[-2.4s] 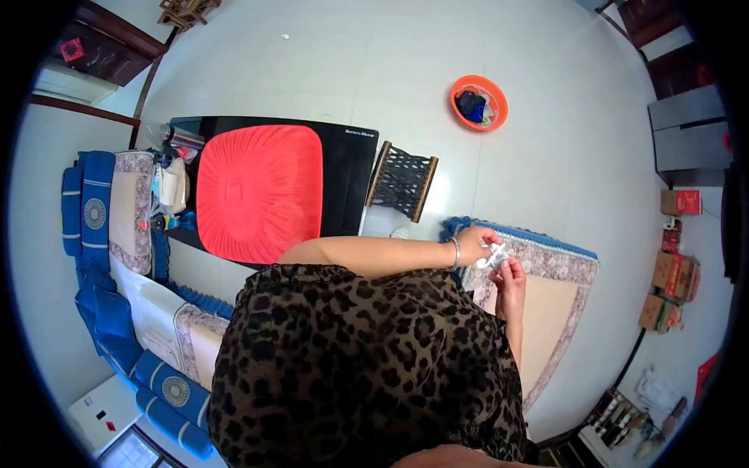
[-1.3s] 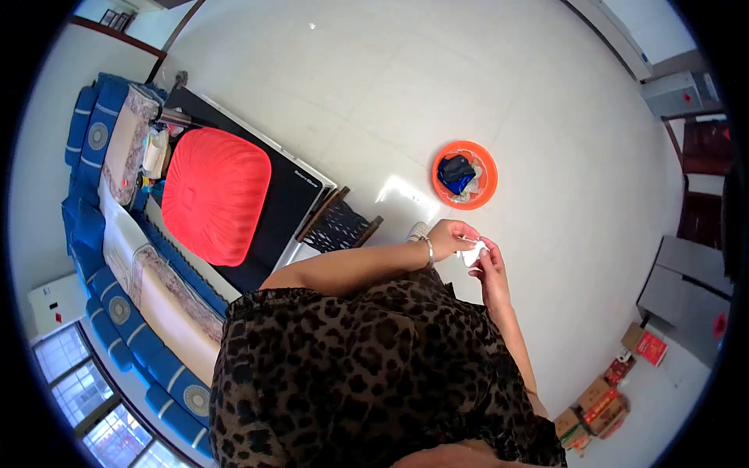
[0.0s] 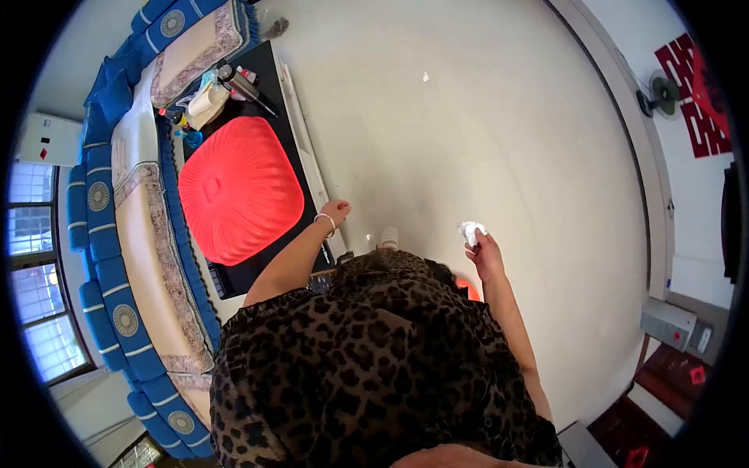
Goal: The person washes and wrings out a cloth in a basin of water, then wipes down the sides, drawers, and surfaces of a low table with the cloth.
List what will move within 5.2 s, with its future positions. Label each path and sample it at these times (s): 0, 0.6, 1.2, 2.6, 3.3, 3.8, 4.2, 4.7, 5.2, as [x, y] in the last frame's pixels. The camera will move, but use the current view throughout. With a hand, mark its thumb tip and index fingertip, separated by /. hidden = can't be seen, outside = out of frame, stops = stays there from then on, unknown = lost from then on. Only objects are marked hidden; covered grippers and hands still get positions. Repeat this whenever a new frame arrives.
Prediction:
crumpled white tissue: [470, 232] [488, 81] [446, 104] hidden hidden hidden hidden hidden hidden
left hand: [350, 207]/[347, 206] [353, 223]/[350, 227] [408, 220]/[407, 227] [465, 182]/[459, 182] [476, 198]/[473, 199] [448, 271]/[449, 276] [436, 265]/[433, 279] [438, 300]/[441, 297] [445, 296]/[452, 303]
right hand: [477, 230]/[472, 230] [501, 76]/[495, 82] [443, 150]/[442, 155] [380, 126]/[392, 122] [393, 120]/[396, 116] [424, 270]/[424, 269] [417, 279]/[414, 279] [429, 297]/[437, 290] [442, 295]/[445, 296]

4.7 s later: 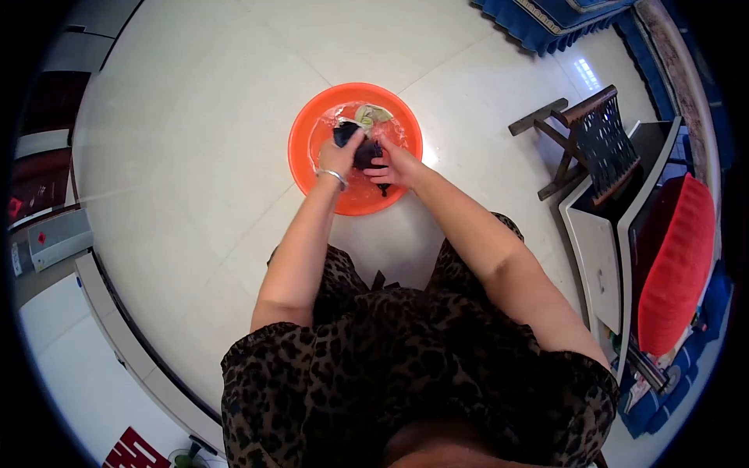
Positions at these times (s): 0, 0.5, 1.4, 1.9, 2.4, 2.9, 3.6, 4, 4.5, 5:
blue and gray cleaning cloth: [363, 149] [345, 146] [342, 150] [334, 155] [341, 143] [341, 147] [360, 141] [359, 141] [352, 148] [343, 158]
left hand: [361, 132]/[356, 138] [349, 143]/[332, 133] [342, 136]/[339, 144] [333, 119]/[331, 121] [343, 129]/[334, 130] [331, 116]/[330, 126] [373, 137]/[367, 134] [362, 146]/[370, 151] [404, 162]/[397, 161] [335, 131]/[342, 141]
right hand: [381, 133]/[369, 148] [358, 141]/[351, 141] [348, 137]/[348, 142] [350, 139]/[350, 142] [362, 142]/[352, 145] [357, 132]/[353, 137] [370, 123]/[362, 129] [378, 118]/[367, 124] [379, 129]/[365, 137] [351, 136]/[347, 139]

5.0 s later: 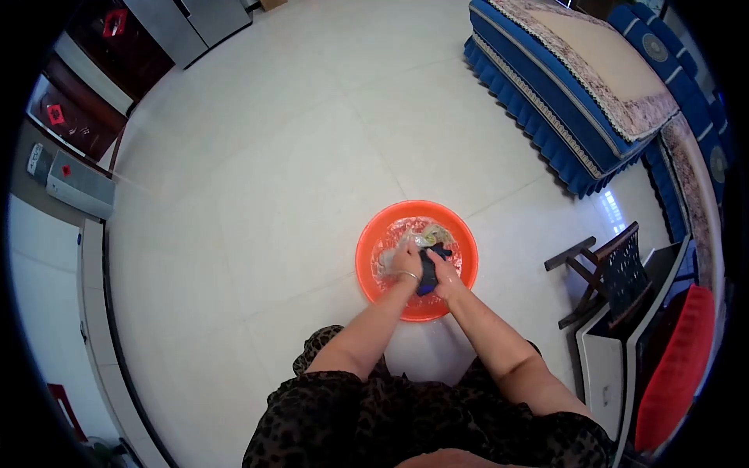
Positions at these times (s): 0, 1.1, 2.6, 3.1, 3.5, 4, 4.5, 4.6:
blue and gray cleaning cloth: [427, 268] [427, 249] [430, 259] [425, 259] [426, 262] [434, 264] [452, 262] [457, 260]
left hand: [414, 241]/[415, 250] [433, 238]/[429, 245] [418, 245]/[418, 254] [422, 229]/[420, 230] [457, 258]/[450, 260] [417, 243]/[426, 262] [475, 283]/[464, 273] [474, 282]/[466, 277]
right hand: [429, 249]/[422, 251] [436, 248]/[424, 247] [432, 244]/[429, 244] [446, 242]/[434, 244] [449, 248]/[431, 252] [439, 243]/[435, 246] [463, 235]/[443, 245] [458, 242]/[443, 250]

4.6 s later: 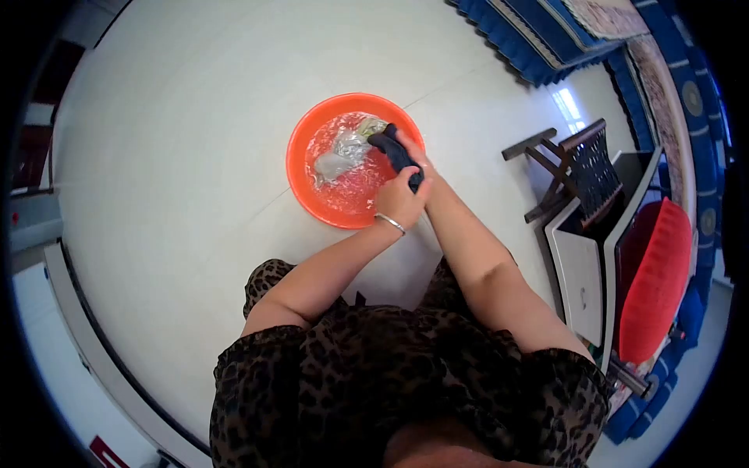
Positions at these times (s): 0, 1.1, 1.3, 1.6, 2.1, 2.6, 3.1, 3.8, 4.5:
blue and gray cleaning cloth: [398, 153] [383, 162] [369, 159] [370, 159] [385, 152] [375, 143] [367, 157] [367, 154] [348, 157]
left hand: [422, 177]/[412, 172] [431, 179]/[414, 172] [371, 132]/[357, 139] [360, 138]/[337, 128] [378, 175]/[384, 134] [364, 137]/[363, 105] [345, 127]/[373, 116] [377, 152]/[370, 141] [282, 140]/[336, 119]
right hand: [397, 133]/[381, 144] [391, 130]/[368, 149] [372, 142]/[360, 147] [382, 135]/[370, 140] [382, 139]/[378, 132] [366, 161]/[357, 142] [359, 157]/[353, 157] [355, 174]/[366, 162] [353, 136]/[331, 158]

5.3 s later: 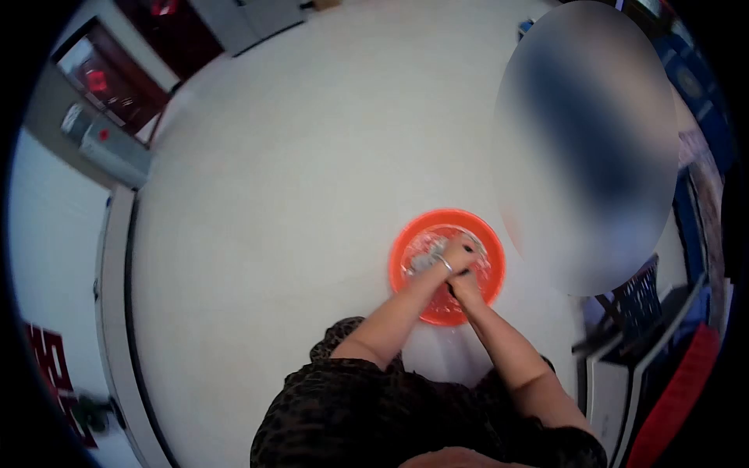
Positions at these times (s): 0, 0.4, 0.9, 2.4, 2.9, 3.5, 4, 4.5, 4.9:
blue and gray cleaning cloth: [462, 267] [455, 267] [472, 283] [587, 415] [620, 439] [643, 406] [645, 400] [642, 402] hidden
left hand: [481, 254]/[476, 253] [468, 248]/[464, 251] [484, 259]/[478, 269] [568, 408]/[584, 397] [601, 434]/[600, 429] [633, 424]/[642, 413] [645, 397]/[643, 385] [648, 386]/[645, 384] [680, 385]/[679, 383]
right hand: [443, 270]/[447, 269] [445, 270]/[457, 261] [471, 287]/[485, 284] [609, 420]/[612, 420] [647, 432]/[648, 433] [665, 385]/[668, 381] [653, 396]/[655, 394] [645, 408]/[650, 408] unknown

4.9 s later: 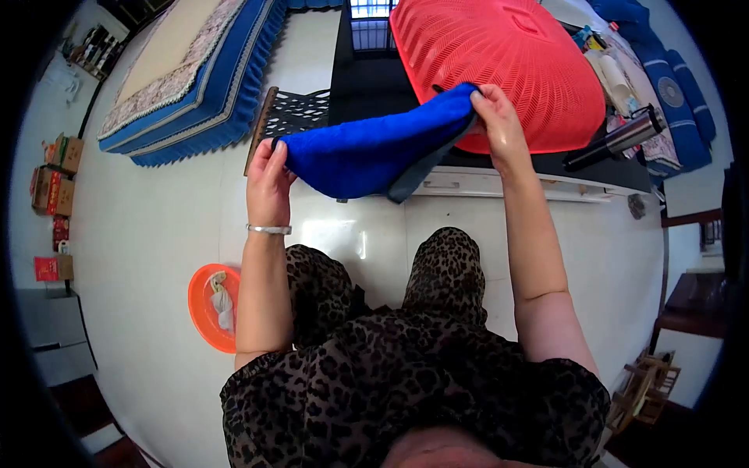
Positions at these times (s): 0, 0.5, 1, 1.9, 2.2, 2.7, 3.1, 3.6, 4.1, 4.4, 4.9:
blue and gray cleaning cloth: [374, 150] [390, 215] [480, 199] [500, 172] [531, 179] [544, 180] [552, 173] [502, 172] [500, 178] [503, 182] [498, 184]
left hand: [282, 144]/[286, 141] [420, 229]/[411, 221] [457, 184]/[463, 178] [462, 183]/[485, 161] unknown
right hand: [473, 92]/[470, 94] [434, 212]/[432, 208] [505, 200]/[498, 187] [496, 155]/[506, 160] [528, 161]/[533, 165] [544, 163]/[553, 169] [565, 165]/[573, 170] [471, 162]/[484, 159] [480, 156]/[494, 161] [499, 160]/[508, 166] [509, 172]/[508, 163]

